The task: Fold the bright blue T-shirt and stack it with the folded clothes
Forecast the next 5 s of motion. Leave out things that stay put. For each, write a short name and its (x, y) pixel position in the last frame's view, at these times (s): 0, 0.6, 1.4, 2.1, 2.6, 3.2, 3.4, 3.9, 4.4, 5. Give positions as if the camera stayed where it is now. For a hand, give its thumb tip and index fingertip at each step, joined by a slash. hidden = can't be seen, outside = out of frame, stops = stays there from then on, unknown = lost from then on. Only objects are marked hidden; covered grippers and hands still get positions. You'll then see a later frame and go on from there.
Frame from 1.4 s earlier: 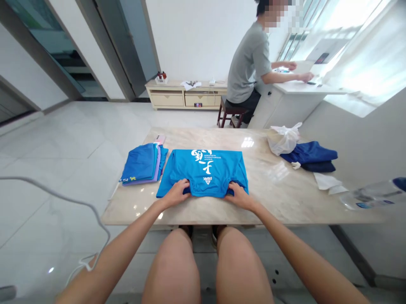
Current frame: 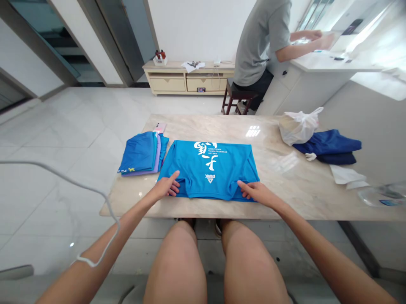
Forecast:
bright blue T-shirt with white print: (211, 171) (211, 171) (210, 169) (208, 170) (208, 169) (210, 168) (211, 169) (216, 173) (221, 177) (220, 174)
left hand: (180, 172)/(179, 189) (173, 170)/(167, 172) (190, 168)/(187, 158) (218, 193)/(211, 186) (215, 198)/(209, 190) (223, 201)/(220, 193) (217, 204)/(216, 198) (205, 208)/(207, 199) (197, 182)/(192, 173) (218, 196)/(205, 183)
right hand: (238, 183)/(242, 194) (251, 175)/(256, 178) (232, 175)/(233, 163) (230, 180)/(230, 167) (232, 175)/(233, 166) (244, 175)/(241, 168) (253, 181)/(243, 169) (258, 184)/(251, 175) (249, 196)/(246, 194) (256, 180)/(254, 181)

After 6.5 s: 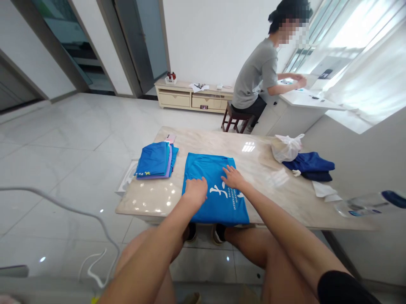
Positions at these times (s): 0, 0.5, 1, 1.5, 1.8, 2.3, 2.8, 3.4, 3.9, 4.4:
bright blue T-shirt with white print: (214, 187) (215, 188) (212, 176) (214, 170) (215, 170) (215, 171) (215, 171) (216, 166) (218, 168) (219, 168)
left hand: (203, 198)/(204, 179) (195, 230)/(196, 203) (200, 218)/(200, 197) (200, 195)/(202, 196) (202, 201)/(203, 193) (196, 205)/(197, 197) (193, 197)/(194, 197) (199, 177)/(200, 177) (209, 184)/(202, 185) (205, 186)/(202, 186)
right hand: (221, 177)/(223, 169) (210, 156)/(214, 150) (209, 164)/(208, 158) (237, 196)/(236, 199) (235, 197)/(231, 197) (240, 204)/(234, 200) (241, 201)/(238, 200) (243, 188)/(238, 187) (242, 186)/(240, 186) (246, 182)/(242, 183)

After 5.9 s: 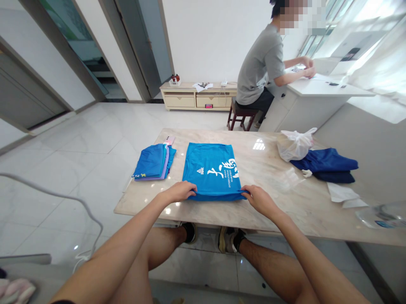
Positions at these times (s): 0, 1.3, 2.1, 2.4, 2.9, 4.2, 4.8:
bright blue T-shirt with white print: (213, 172) (211, 198) (210, 193) (211, 199) stops
left hand: (195, 195)/(196, 197) (188, 209)/(183, 209) (195, 192)/(189, 185) (191, 206)/(189, 199) (195, 188)/(193, 186) (187, 208)/(180, 203) (186, 208)/(182, 198)
right hand: (242, 192)/(239, 192) (248, 220)/(250, 222) (234, 192)/(237, 194) (236, 201)/(239, 200) (240, 193)/(244, 194) (236, 190)/(233, 186) (230, 194)/(231, 184)

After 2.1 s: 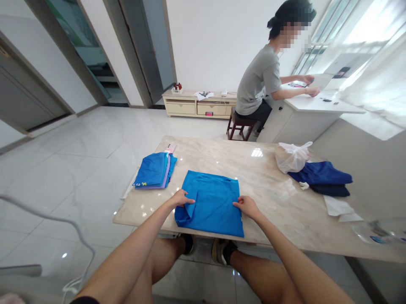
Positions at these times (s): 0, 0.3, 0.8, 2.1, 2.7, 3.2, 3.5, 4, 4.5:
bright blue T-shirt with white print: (210, 203) (211, 210) (214, 212) (213, 211) (214, 210) (221, 197) (221, 197) (223, 195) (218, 191)
left hand: (196, 203)/(190, 195) (191, 217)/(189, 209) (196, 200)/(194, 197) (187, 219)/(180, 213) (187, 219)/(183, 208) (212, 232)/(215, 216) (213, 243)/(216, 227) (218, 231)/(219, 229) (211, 214)/(211, 214)
right hand: (234, 203)/(237, 205) (236, 212)/(239, 212) (240, 204)/(244, 205) (236, 201)/(233, 197) (230, 206)/(231, 194) unknown

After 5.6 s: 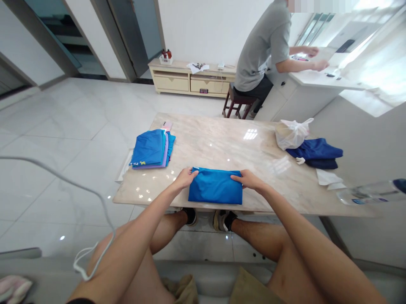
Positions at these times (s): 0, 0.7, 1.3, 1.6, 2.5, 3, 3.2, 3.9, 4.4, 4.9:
bright blue T-shirt with white print: (216, 186) (216, 185) (205, 182) (187, 167) (138, 146) (152, 144) stops
left hand: (202, 172)/(196, 177) (198, 183)/(192, 183) (172, 136)/(175, 140) (119, 142)/(127, 145) (112, 161)/(115, 161) (160, 154)/(159, 156) (214, 162)/(213, 163) (216, 165)/(213, 163) (161, 158)/(152, 152) (157, 162)/(152, 160)
right hand: (227, 179)/(233, 183) (224, 181)/(232, 186) (217, 173)/(220, 171) (206, 157)/(213, 156) (165, 136)/(164, 134) (237, 167)/(239, 167) (266, 173)/(270, 170) (247, 184)/(246, 177) (235, 186)/(234, 181) (233, 186)/(232, 180)

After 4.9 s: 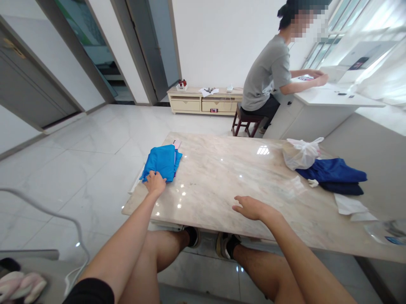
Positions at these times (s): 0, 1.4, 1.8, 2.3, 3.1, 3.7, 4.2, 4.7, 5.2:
bright blue T-shirt with white print: (160, 162) (249, 186) (246, 199) (232, 190) (234, 192) (221, 184) (221, 176) (225, 205) (222, 197)
left hand: (164, 177)/(160, 175) (237, 190)/(231, 171) (235, 189)/(233, 191) (229, 171)/(227, 180) (233, 169)/(230, 181) (217, 163)/(215, 176) (175, 149)/(178, 157) (225, 170)/(223, 178) (211, 160)/(211, 168)
right hand: (233, 207)/(234, 200) (246, 168)/(242, 175) (244, 169)/(244, 177) (229, 183)/(235, 176) (230, 174)/(235, 169) (223, 167)/(224, 171) (271, 158)/(276, 156) (214, 185)/(222, 188) (234, 181)/(228, 179)

